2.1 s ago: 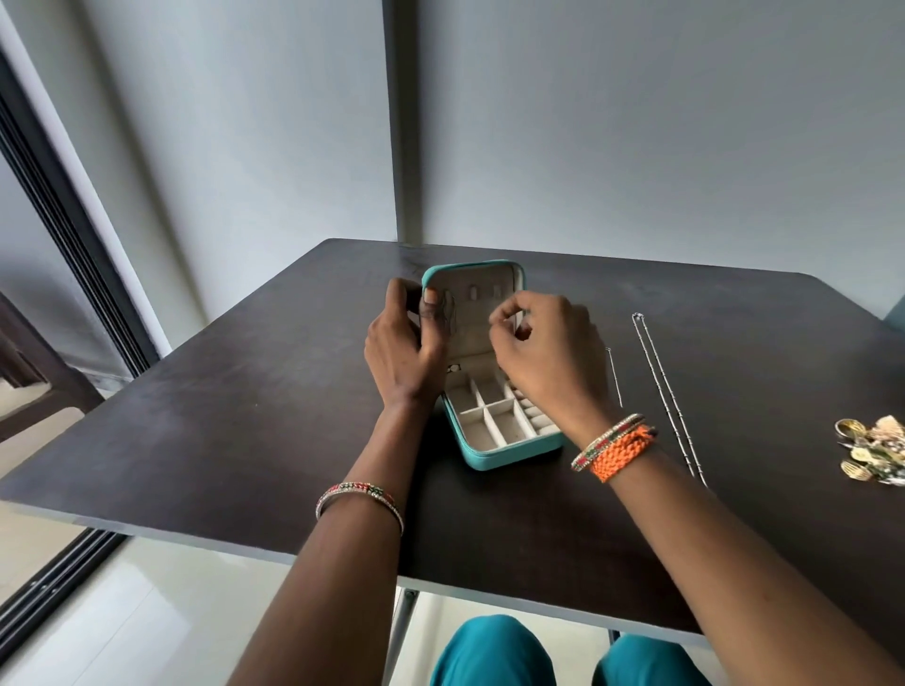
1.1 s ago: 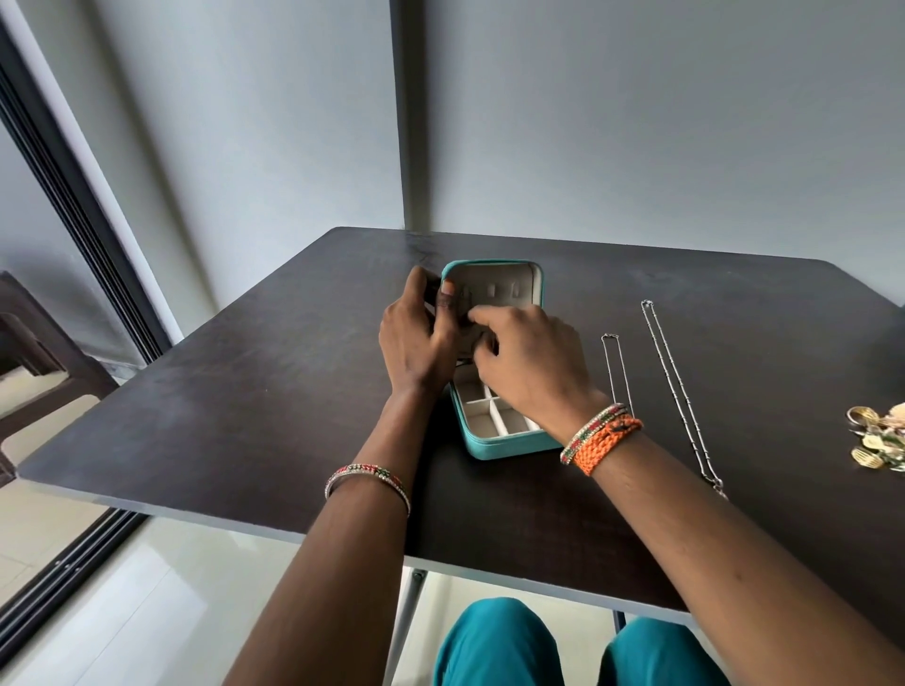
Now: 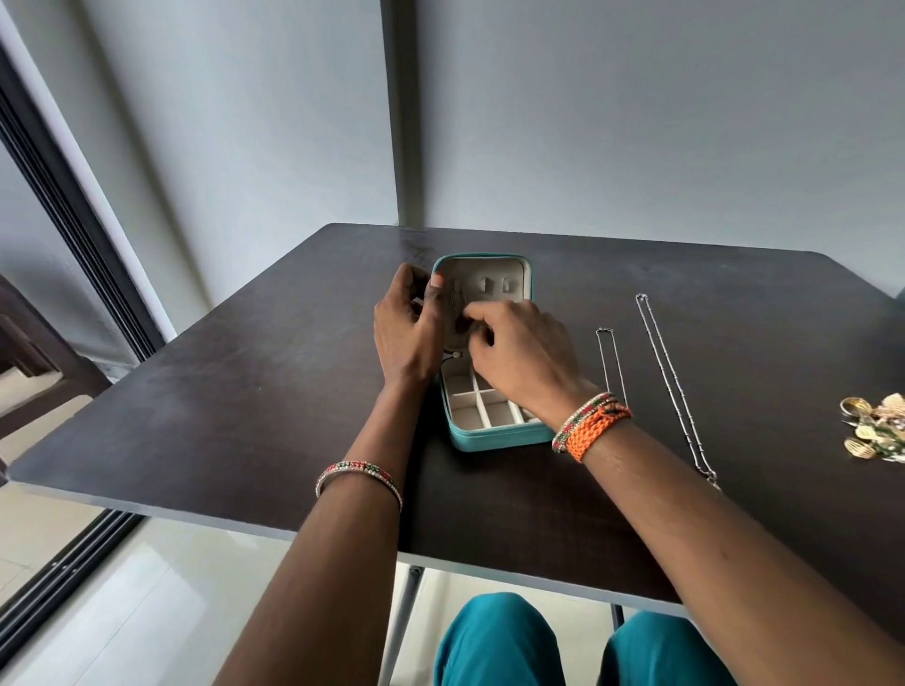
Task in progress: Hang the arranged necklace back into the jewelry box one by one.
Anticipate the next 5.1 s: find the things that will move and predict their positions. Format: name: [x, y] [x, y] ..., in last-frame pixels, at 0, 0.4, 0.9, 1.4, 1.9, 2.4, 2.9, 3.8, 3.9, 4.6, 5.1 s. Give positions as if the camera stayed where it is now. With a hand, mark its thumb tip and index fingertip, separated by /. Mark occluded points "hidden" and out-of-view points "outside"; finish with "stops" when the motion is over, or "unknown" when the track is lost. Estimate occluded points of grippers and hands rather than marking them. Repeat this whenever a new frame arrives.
silver chain necklace: [460, 306] [457, 304] [457, 305] [457, 305] [456, 306] [458, 305] [474, 317] stops
silver necklace with heart pendant: [611, 368] [611, 368] [611, 368] [611, 368] [611, 368] [611, 368] [611, 368] [611, 368] [611, 368] [666, 367] [638, 345]
left hand: [437, 272]/[431, 299] [437, 272]/[433, 299] [435, 274]/[433, 298] [437, 273]/[434, 299] [434, 274]/[430, 301] [437, 273]/[433, 300] [430, 275]/[432, 309] [595, 247]/[627, 217] [598, 261]/[637, 237] [602, 227]/[643, 293] [607, 221]/[639, 262]
right hand: [476, 320]/[459, 319] [474, 317]/[454, 303] [472, 330]/[453, 324] [475, 318]/[455, 300] [470, 333]/[455, 338] [470, 323]/[457, 323] [485, 303]/[473, 301] [614, 320]/[606, 325] [615, 321]/[613, 324] [663, 250]/[661, 256] [646, 248]/[641, 256]

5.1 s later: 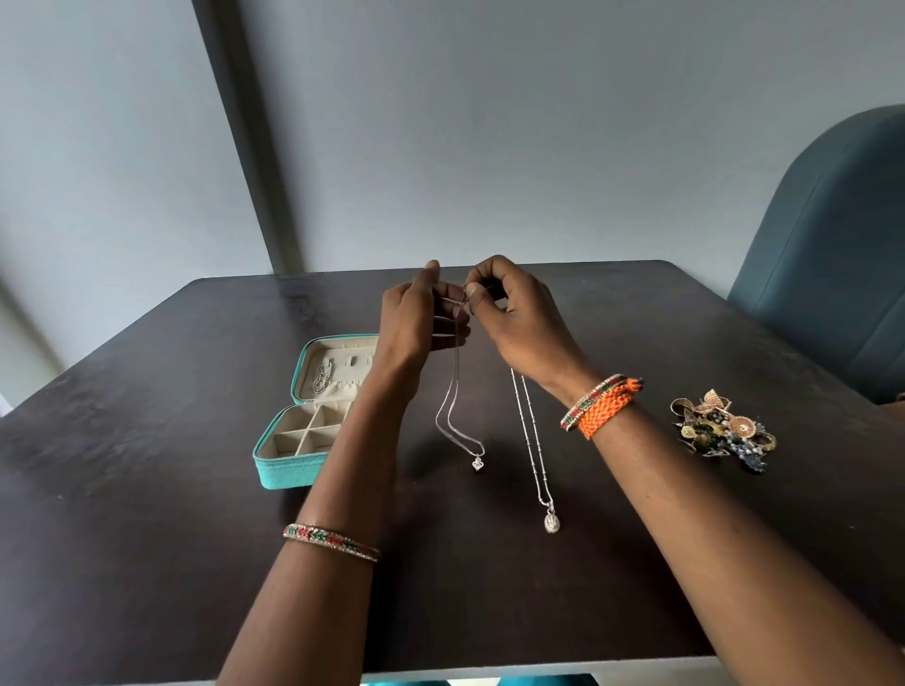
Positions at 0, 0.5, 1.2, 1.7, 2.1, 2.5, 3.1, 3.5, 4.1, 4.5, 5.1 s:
silver necklace with heart pendant: [455, 389] [463, 377] [465, 322] [481, 308] [471, 299] [436, 289] [458, 299] [439, 296] [462, 293] [452, 304] [416, 312]
left hand: [430, 264]/[466, 300] [469, 281]/[471, 294] [382, 252]/[419, 240] [473, 283]/[484, 307] [449, 258]/[471, 257] [407, 269]/[410, 258] [419, 275]/[423, 264] [420, 273]/[448, 266] [459, 275]/[472, 265] [437, 287]/[450, 277] [394, 274]/[432, 280]
right hand: [471, 286]/[468, 293] [481, 279]/[477, 290] [501, 279]/[500, 280] [503, 296]/[488, 272] [494, 313]/[477, 311] [468, 332]/[459, 338] [498, 307]/[488, 305] [442, 320]/[453, 334] [472, 302]/[477, 308] [467, 310]/[469, 308] [440, 347]/[437, 353]

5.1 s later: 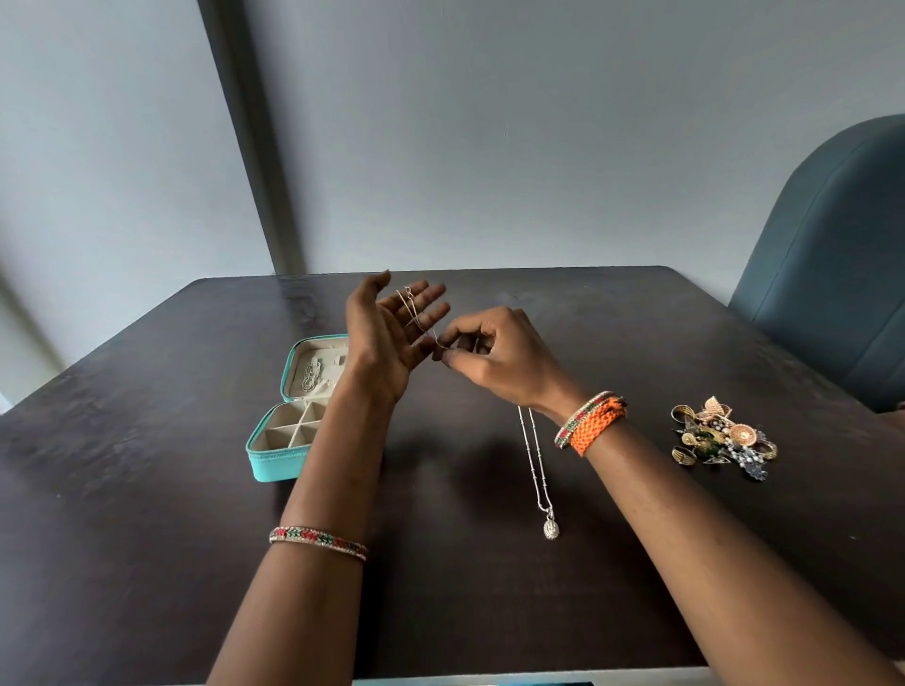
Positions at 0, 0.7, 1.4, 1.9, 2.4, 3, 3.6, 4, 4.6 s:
silver necklace with heart pendant: [417, 315] [465, 329] [428, 302] [444, 306] [464, 322] [469, 331] [473, 335] [475, 329] [450, 321]
left hand: [396, 277]/[434, 284] [464, 300]/[461, 324] [419, 280]/[436, 267] [437, 306]/[449, 307] [468, 315]/[478, 312] [471, 305]/[484, 320] [478, 309]/[491, 320] [468, 306]/[470, 319] [462, 284]/[460, 302]
right hand: [441, 351]/[438, 357] [477, 311]/[476, 320] [441, 335]/[441, 339] [460, 320]/[459, 311] [476, 304]/[494, 293] [477, 299]/[502, 294] [484, 316]/[466, 327] [480, 303]/[472, 324] [479, 296]/[463, 288]

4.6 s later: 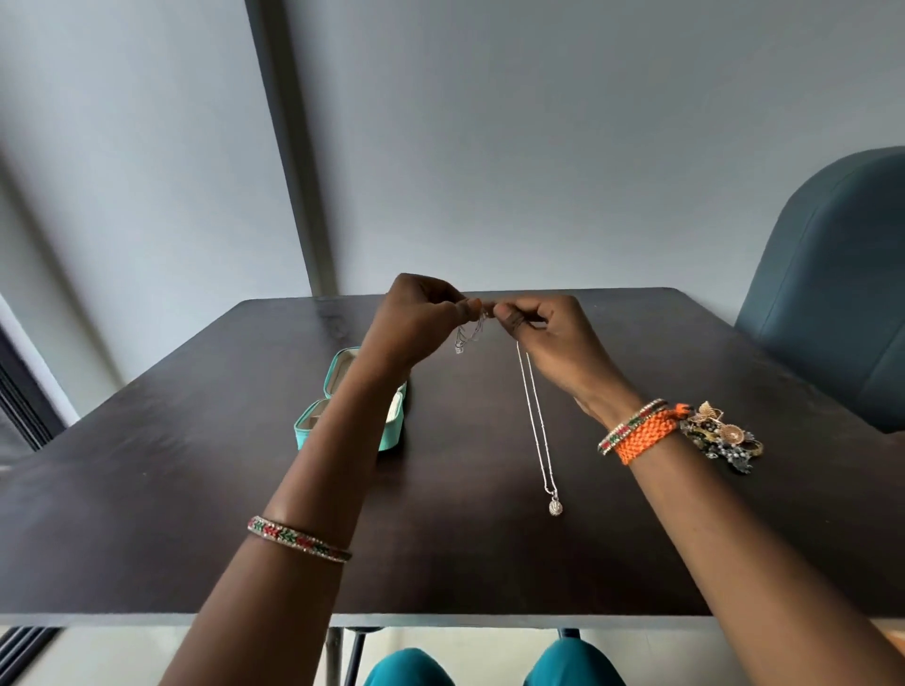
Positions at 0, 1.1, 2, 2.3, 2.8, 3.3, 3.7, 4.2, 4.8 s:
teal jewelry box: [348, 402] [348, 402] [348, 402] [348, 402] [348, 402] [348, 402] [348, 402] [348, 402] [371, 408]
silver necklace with heart pendant: [470, 328] [450, 351] [444, 389] [445, 406] [476, 366] [463, 319] [453, 330] [387, 334] [366, 368]
left hand: [480, 297]/[479, 312] [438, 352]/[452, 363] [443, 345]/[444, 366] [443, 360]/[452, 369] [475, 387]/[478, 378] [436, 310]/[461, 297] [448, 339]/[460, 353] [385, 338]/[389, 348] [358, 345]/[351, 380]
right hand: [494, 307]/[481, 301] [457, 343]/[451, 345] [485, 345]/[467, 373] [458, 353]/[454, 394] [467, 341]/[468, 357] [452, 294]/[452, 303] [451, 299]/[457, 309] [379, 304]/[390, 319] [352, 345]/[359, 347]

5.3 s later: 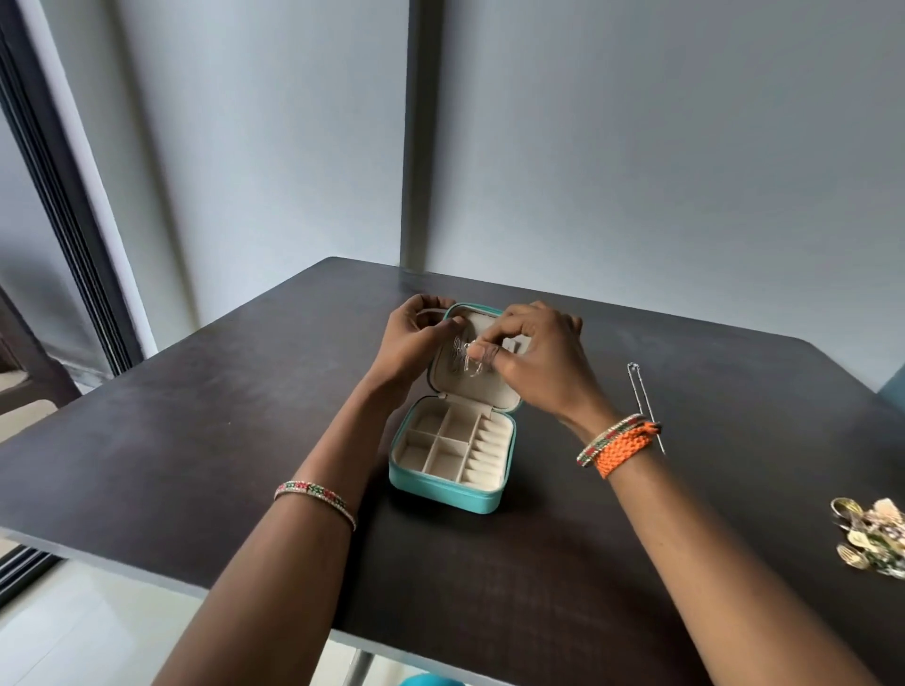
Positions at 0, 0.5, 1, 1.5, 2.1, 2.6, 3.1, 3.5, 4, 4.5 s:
teal jewelry box: [462, 406] [456, 406] [459, 412] [466, 409] [478, 408] [481, 409] [484, 409] [486, 411] [492, 399] [490, 401]
silver necklace with heart pendant: [477, 362] [484, 356] [491, 352] [493, 348] [496, 360] [492, 359] [491, 365] [493, 366] [491, 354] [491, 354]
left hand: [459, 323]/[454, 309] [458, 318]/[456, 308] [469, 318]/[461, 311] [469, 319]/[462, 312] [467, 321]/[460, 312] [487, 317]/[465, 311] [488, 335]/[470, 314] [486, 337]/[476, 315] [482, 313]/[473, 295] [466, 323]/[464, 326]
right hand: [466, 343]/[474, 348] [490, 336]/[491, 342] [500, 328]/[499, 324] [503, 326]/[511, 313] [485, 334]/[498, 321] [503, 360]/[490, 345] [493, 338]/[509, 327] [507, 338]/[530, 320] [519, 343]/[526, 302] [539, 355]/[524, 310]

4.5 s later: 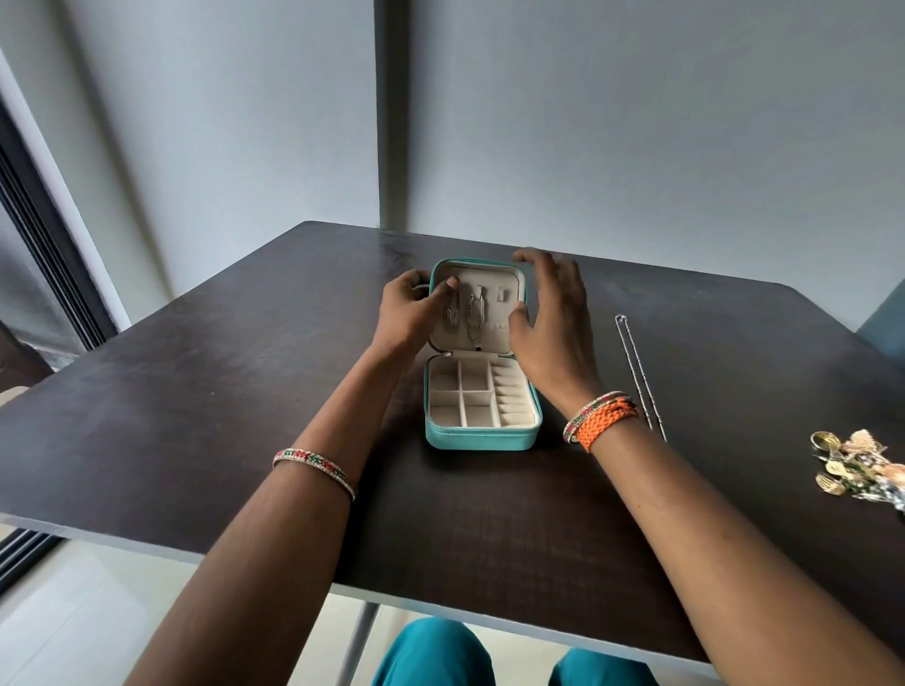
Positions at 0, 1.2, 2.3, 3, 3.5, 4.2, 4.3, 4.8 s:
silver necklace with oval pendant: [641, 379] [641, 379] [641, 379] [641, 379] [641, 379] [641, 379] [641, 379] [670, 413]
left hand: [453, 282]/[451, 285] [458, 284]/[449, 283] [454, 279]/[442, 281] [448, 285]/[439, 284] [440, 266]/[441, 283] [655, 208]/[646, 188] [668, 250]/[673, 229] [595, 301]/[610, 285]
right hand: [528, 311]/[511, 265] [486, 333]/[480, 330] [512, 337]/[473, 323] [506, 340]/[476, 333] [587, 291]/[552, 249] [660, 319]/[639, 320] [648, 313]/[630, 315] [636, 308]/[636, 322]

